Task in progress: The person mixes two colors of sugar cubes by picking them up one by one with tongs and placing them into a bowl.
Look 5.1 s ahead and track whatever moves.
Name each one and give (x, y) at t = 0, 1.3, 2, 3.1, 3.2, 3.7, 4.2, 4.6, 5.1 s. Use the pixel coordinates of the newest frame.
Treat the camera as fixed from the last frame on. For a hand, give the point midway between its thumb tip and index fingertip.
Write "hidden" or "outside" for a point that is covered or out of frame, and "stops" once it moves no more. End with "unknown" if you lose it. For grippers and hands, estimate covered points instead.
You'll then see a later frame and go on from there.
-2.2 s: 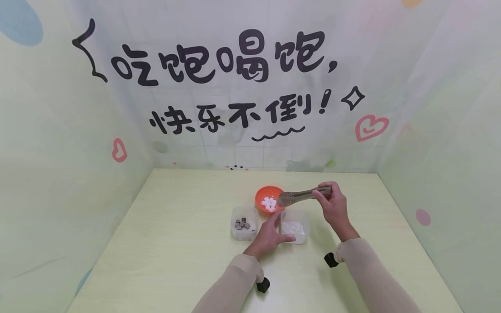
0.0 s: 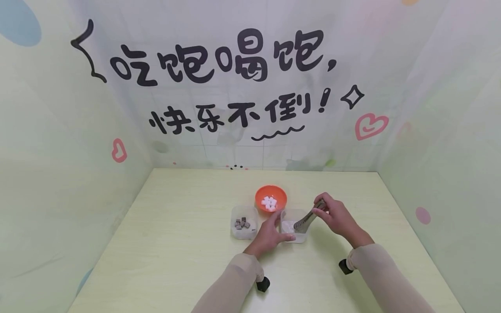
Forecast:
metal tongs: (309, 217) (312, 206) (310, 198) (301, 192) (300, 191) (302, 193) (304, 195) (304, 197) (298, 202)
white sugar cube: hidden (292, 220) (287, 211) hidden hidden (275, 206) (275, 206) hidden hidden
right hand: (307, 207) (316, 197) (316, 190) (306, 185) (306, 185) (308, 187) (310, 189) (311, 192) (305, 196)

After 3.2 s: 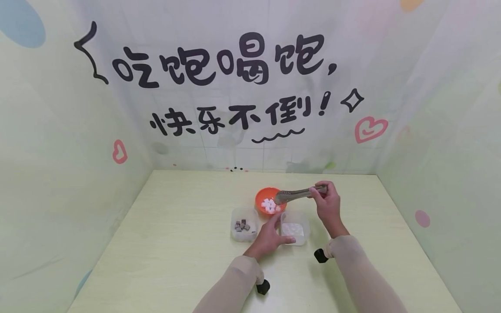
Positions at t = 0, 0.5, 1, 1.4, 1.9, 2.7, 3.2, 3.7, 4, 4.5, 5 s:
metal tongs: (301, 193) (302, 196) (304, 197) (304, 199) (299, 204) (288, 207) (284, 209) (277, 211) (274, 212) (270, 214) (265, 216)
left hand: (283, 223) (282, 223) (282, 224) (280, 226) (276, 233) (267, 246) (253, 247) (237, 243) (231, 240) (228, 234) (227, 229)
right hand: (306, 187) (308, 189) (310, 191) (311, 194) (305, 198) (296, 201) (290, 203) (283, 204) (280, 206) (274, 207) (268, 210)

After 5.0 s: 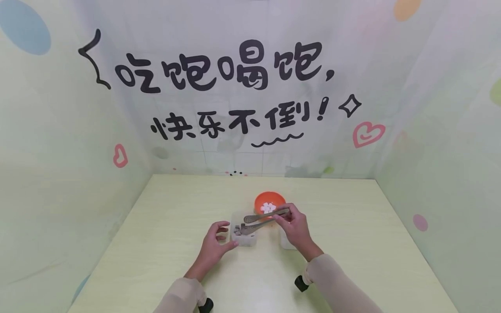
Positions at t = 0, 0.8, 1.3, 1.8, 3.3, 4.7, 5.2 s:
metal tongs: (265, 219) (260, 222) (259, 222) (259, 221) (263, 216) (282, 201) (286, 201)
brown sugar cube: hidden hidden hidden hidden (245, 227) (263, 208) (264, 209)
left hand: (226, 232) (232, 225) stops
right hand: (268, 213) (259, 217) (257, 218) (257, 217) (263, 211) (284, 196) (288, 196)

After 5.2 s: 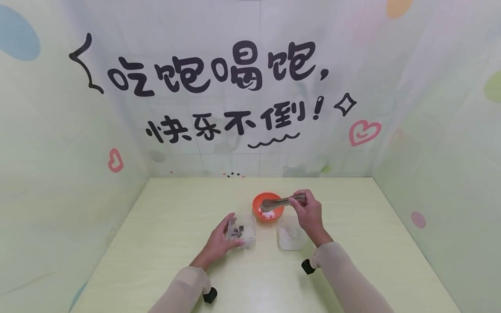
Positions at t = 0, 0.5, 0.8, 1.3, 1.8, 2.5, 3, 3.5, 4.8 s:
metal tongs: (283, 202) (276, 202) (268, 210) (257, 220) (256, 223) (254, 223) (256, 219) (264, 210) (281, 201)
brown sugar cube: (240, 234) (240, 234) (240, 234) hidden hidden hidden (238, 230) (243, 218) (260, 212)
right hand: (285, 197) (279, 198) (271, 205) (259, 214) (254, 218) (252, 218) (256, 213) (264, 204) (282, 196)

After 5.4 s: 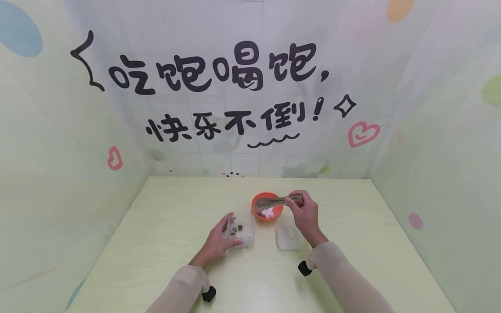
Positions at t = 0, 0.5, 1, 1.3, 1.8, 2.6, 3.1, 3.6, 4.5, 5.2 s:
metal tongs: (279, 202) (264, 210) (255, 219) (254, 220) (254, 221) (253, 221) (259, 215) (266, 209) (281, 203) (271, 208)
brown sugar cube: (240, 228) (240, 228) (240, 228) (240, 228) (240, 228) (239, 227) (242, 223) (246, 216) (261, 211) hidden
right hand: (280, 197) (265, 205) (255, 214) (253, 217) (251, 218) (252, 217) (258, 210) (268, 204) (281, 199) (273, 203)

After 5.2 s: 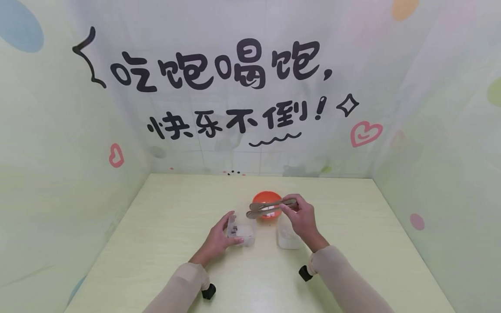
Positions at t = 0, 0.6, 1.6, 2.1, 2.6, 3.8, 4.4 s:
metal tongs: (272, 207) (256, 221) stops
right hand: (274, 203) (255, 217) (252, 218) (250, 220) (253, 221) stops

